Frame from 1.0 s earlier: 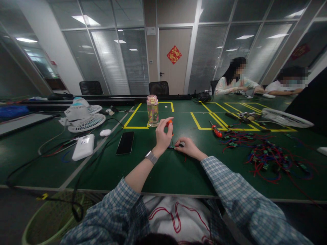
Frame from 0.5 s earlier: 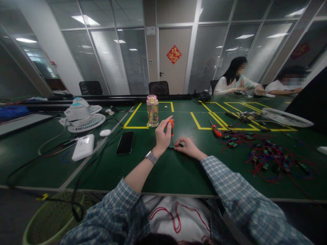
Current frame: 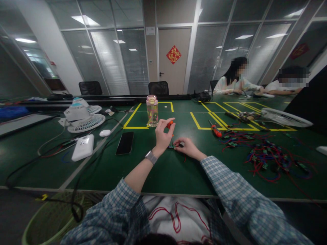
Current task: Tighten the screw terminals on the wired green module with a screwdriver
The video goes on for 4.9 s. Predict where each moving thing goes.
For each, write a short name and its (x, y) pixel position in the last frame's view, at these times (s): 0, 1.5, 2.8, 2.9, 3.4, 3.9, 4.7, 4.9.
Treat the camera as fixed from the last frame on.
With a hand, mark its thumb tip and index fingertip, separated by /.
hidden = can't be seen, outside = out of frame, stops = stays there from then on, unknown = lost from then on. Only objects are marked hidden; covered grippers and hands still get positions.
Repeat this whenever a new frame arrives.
left hand: (173, 124)/(174, 119) (170, 123)/(174, 120) (172, 123)/(173, 122) (171, 122)/(172, 122) (170, 122)/(172, 119) stops

